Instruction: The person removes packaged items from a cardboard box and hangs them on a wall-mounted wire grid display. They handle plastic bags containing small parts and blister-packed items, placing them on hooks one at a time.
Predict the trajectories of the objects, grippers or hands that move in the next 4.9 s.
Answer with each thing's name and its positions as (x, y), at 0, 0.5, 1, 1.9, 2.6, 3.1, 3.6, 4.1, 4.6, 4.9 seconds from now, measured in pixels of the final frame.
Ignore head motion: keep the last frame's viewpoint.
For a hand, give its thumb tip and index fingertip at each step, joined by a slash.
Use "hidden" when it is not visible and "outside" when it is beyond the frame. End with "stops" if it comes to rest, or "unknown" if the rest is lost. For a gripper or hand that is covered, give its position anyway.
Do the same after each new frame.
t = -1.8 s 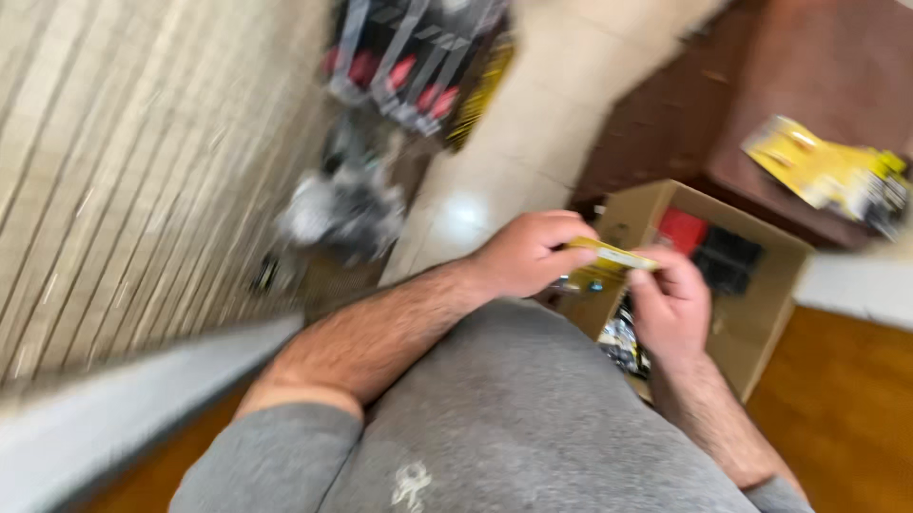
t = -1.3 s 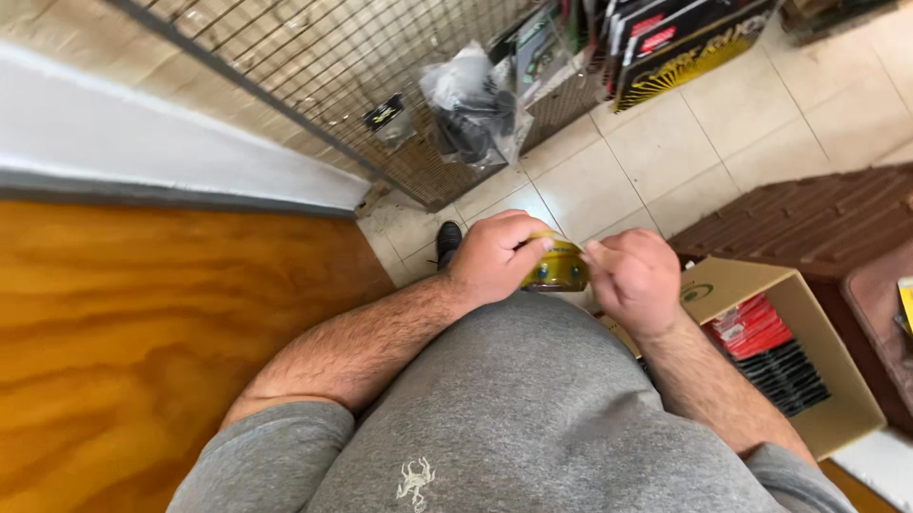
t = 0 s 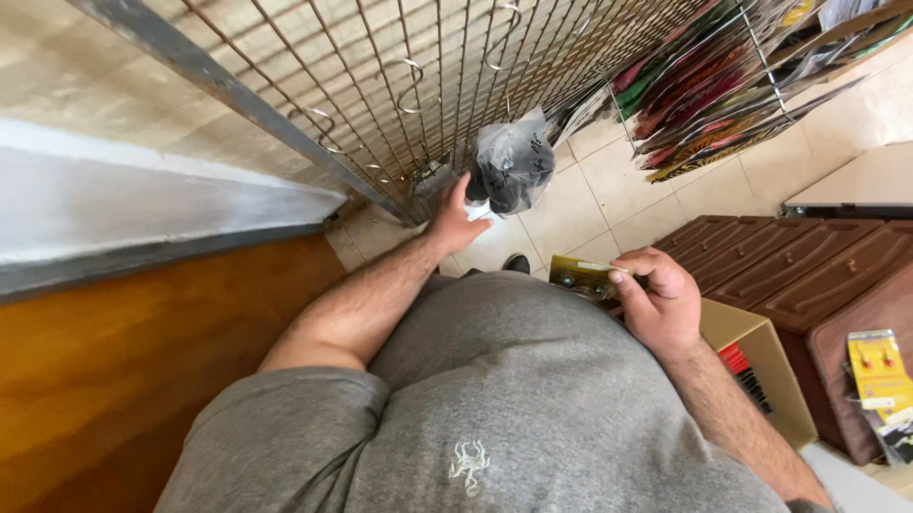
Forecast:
yellow blister pack with blue bulbs: (583, 278) (615, 249) (561, 250) (409, 224) (390, 205) (396, 189) (379, 186) stops
yellow blister pack with orange bulbs: (877, 370) (877, 370) (877, 370) (877, 370) (877, 370) (877, 370) (877, 370) (877, 370) (889, 372) (910, 385)
left hand: (494, 227)/(469, 177) (467, 217)/(453, 193) (403, 213)/(389, 183) (376, 231)/(386, 190) (379, 210)/(381, 189) (385, 202)/(389, 187) (375, 199)/(360, 202) (562, 254)/(552, 260) (690, 304)/(692, 301) (669, 302)/(666, 300)
right hand: (614, 272)/(615, 266) (647, 241)/(648, 234) (586, 242)/(586, 240) (411, 199)/(412, 195) (405, 213)/(408, 189) (546, 311)/(547, 301) (630, 355)/(630, 342) (813, 391)/(814, 389) (893, 413)/(883, 414) (912, 402)/(903, 408)

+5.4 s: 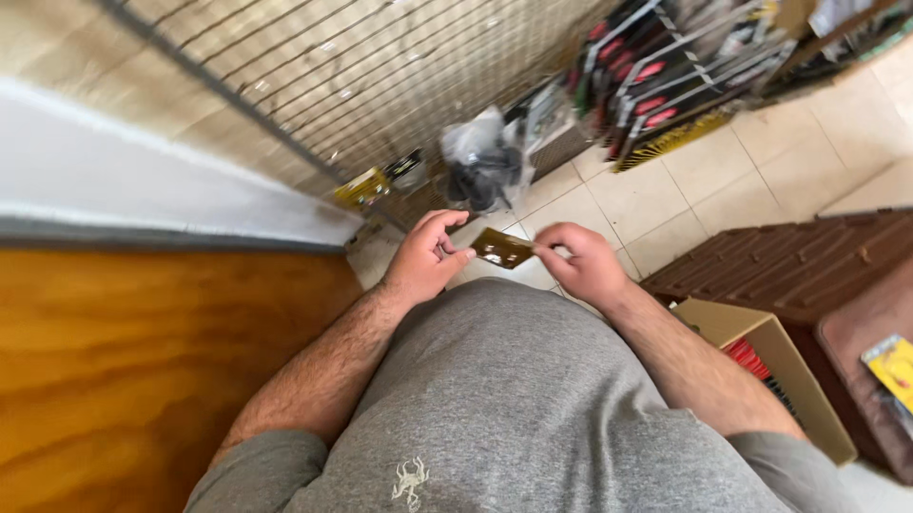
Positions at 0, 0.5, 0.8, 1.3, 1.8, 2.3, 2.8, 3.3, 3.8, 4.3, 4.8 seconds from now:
yellow blister pack with orange bulbs: (502, 248) (387, 226) (376, 219) (386, 222) (380, 217) (387, 210) (373, 190) stops
yellow blister pack with orange bulbs: (893, 368) (893, 368) (893, 368) (893, 368) (893, 368) (893, 368) (893, 368) (893, 368) (904, 376) outside (628, 264)
left hand: (471, 253)/(464, 219) (359, 228)/(362, 236) (350, 220)/(352, 225) (356, 219)/(357, 223) (350, 216)/(351, 221) (358, 209)/(357, 213) (392, 244)/(378, 248) (552, 225)/(552, 224) (636, 252)/(641, 257) (638, 254)/(641, 259) (604, 250)/(620, 206)
right hand: (534, 248)/(537, 246) (399, 221)/(399, 191) (380, 221)/(372, 192) (391, 225)/(381, 194) (378, 223)/(365, 194) (390, 223)/(378, 188) (513, 265)/(512, 249) (817, 391)/(820, 387) outside outside (710, 263)/(717, 262)

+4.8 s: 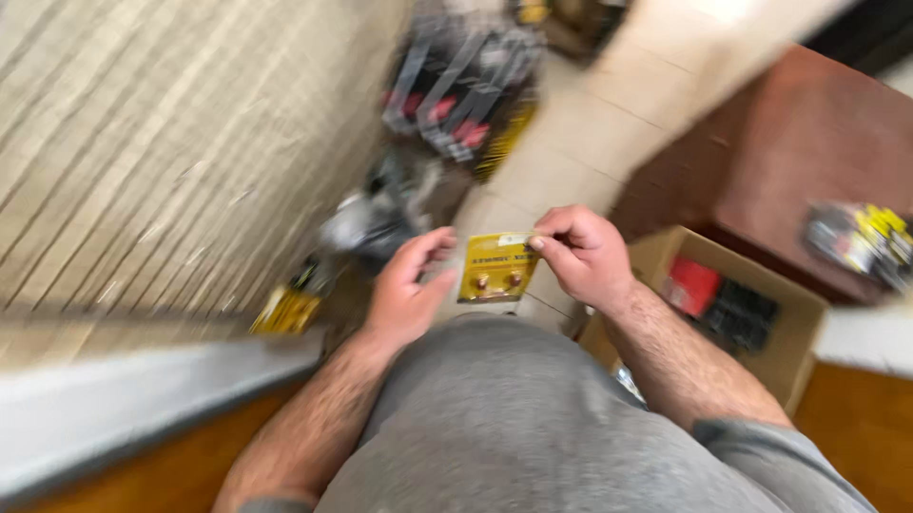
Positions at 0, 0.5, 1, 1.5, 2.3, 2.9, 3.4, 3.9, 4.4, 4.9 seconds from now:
yellow blister pack with orange bulbs: (496, 268) (341, 337) (291, 334) (289, 330) (274, 317) stops
Nitro bag of black parts: (849, 235) (849, 235) (849, 235) (849, 235) (849, 235) (849, 235) (839, 241) (799, 238) (543, 249) (411, 291)
left hand: (456, 272)/(448, 232) (319, 345)/(321, 349) (271, 346)/(275, 348) (271, 340)/(273, 343) (347, 333)/(354, 334) (436, 244)/(441, 243) (536, 210)/(541, 208) (594, 209)/(595, 213) (467, 262)/(451, 214) (363, 294)/(361, 297)
right hand: (534, 239)/(537, 236) (336, 311)/(331, 304) (301, 337)/(278, 315) (308, 335)/(285, 309) (511, 331)/(518, 322) (730, 326)/(730, 316) (871, 260)/(869, 265) (831, 250)/(828, 265) (574, 239)/(582, 240) (404, 290)/(402, 287)

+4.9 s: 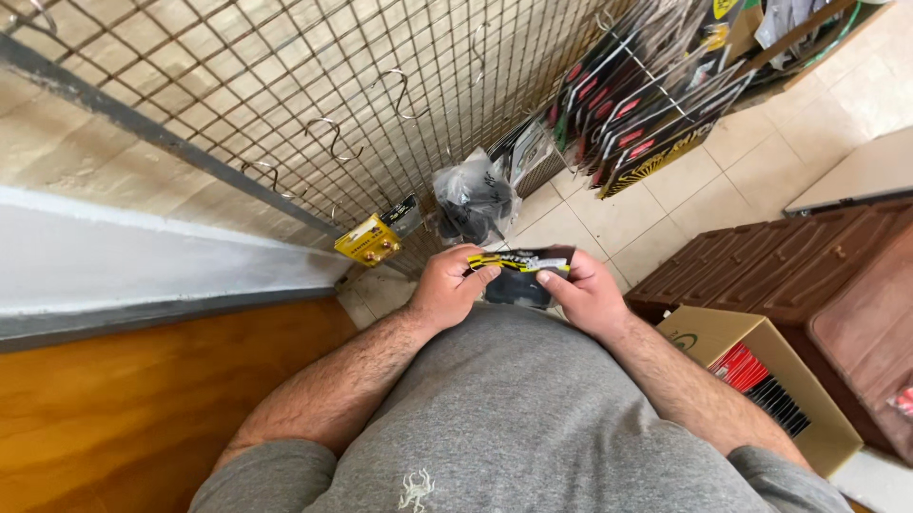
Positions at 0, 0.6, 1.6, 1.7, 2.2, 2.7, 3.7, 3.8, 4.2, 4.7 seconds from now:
Nitro bag of black parts: (519, 275) (564, 235) (507, 125) (512, 127) (491, 117) (482, 124) (509, 95) (511, 97) (525, 77) (525, 77)
left hand: (498, 266)/(494, 267) (496, 136)/(462, 84) (492, 137)/(495, 79) (493, 132)/(497, 76) (470, 161)/(455, 124) (468, 126)/(464, 132) (500, 96)/(491, 110) (502, 94)/(491, 100) (506, 150)/(490, 138) (609, 256)/(616, 247)
right hand: (539, 278)/(538, 274) (589, 226)/(585, 214) (526, 100)/(531, 106) (527, 101)/(533, 106) (519, 100)/(533, 63) (487, 43)/(493, 46) (522, 10)/(527, 20) (528, 24)/(536, 25) (618, 239)/(623, 240) (737, 385)/(737, 388)

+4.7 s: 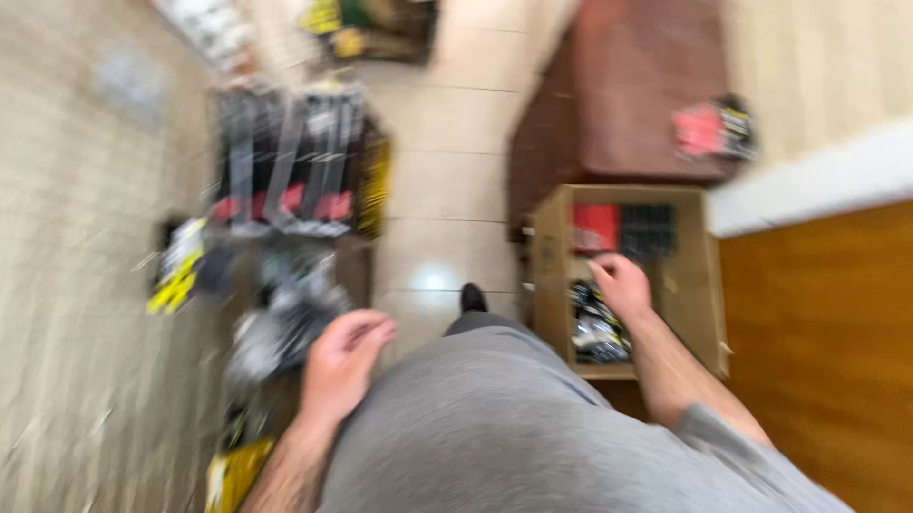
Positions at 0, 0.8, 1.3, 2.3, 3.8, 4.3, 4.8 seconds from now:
Nitro bag of red parts: (713, 130) (704, 127) (675, 120) (220, 270) (208, 275) (211, 279) (202, 274)
left hand: (383, 332)/(383, 317) (461, 208)/(463, 205) (451, 202)/(453, 202) (189, 301)/(210, 299) (172, 295)/(201, 302) (187, 300)/(209, 306) (283, 318)/(249, 314)
right hand: (589, 265)/(592, 264) (715, 133)/(723, 148) (691, 135)/(695, 144) (221, 254)/(184, 220) (214, 282)/(170, 229) (228, 304)/(184, 256) (463, 240)/(459, 233)

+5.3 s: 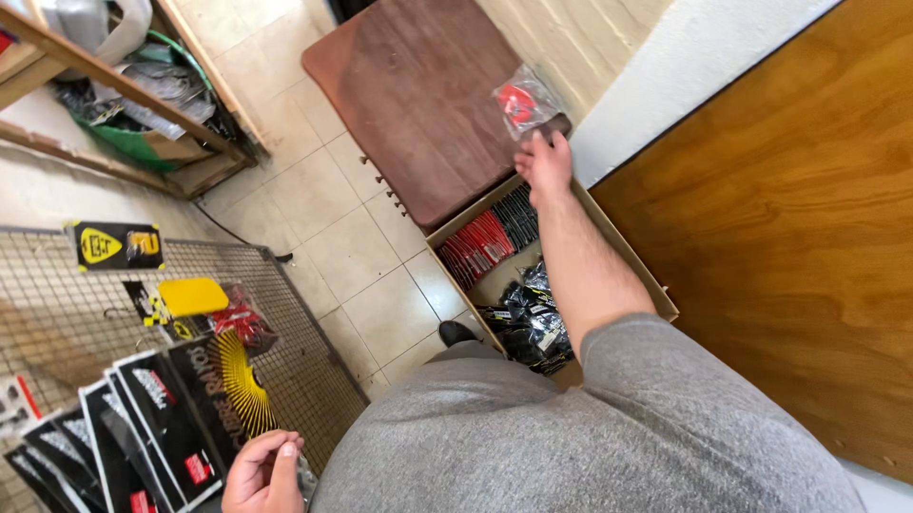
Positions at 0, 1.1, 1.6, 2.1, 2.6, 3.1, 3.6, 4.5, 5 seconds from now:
Nitro bag of red parts: (525, 104) (389, 223) (252, 470) outside outside outside outside outside hidden
left hand: (288, 441)/(285, 436) (268, 487)/(265, 468) outside outside outside outside outside (410, 433)/(407, 419) (453, 329)/(450, 321)
right hand: (536, 136)/(556, 132) (406, 228)/(397, 212) (224, 511)/(213, 512) outside outside outside (314, 493)/(301, 483) (567, 406)/(566, 394) (550, 392)/(549, 384)

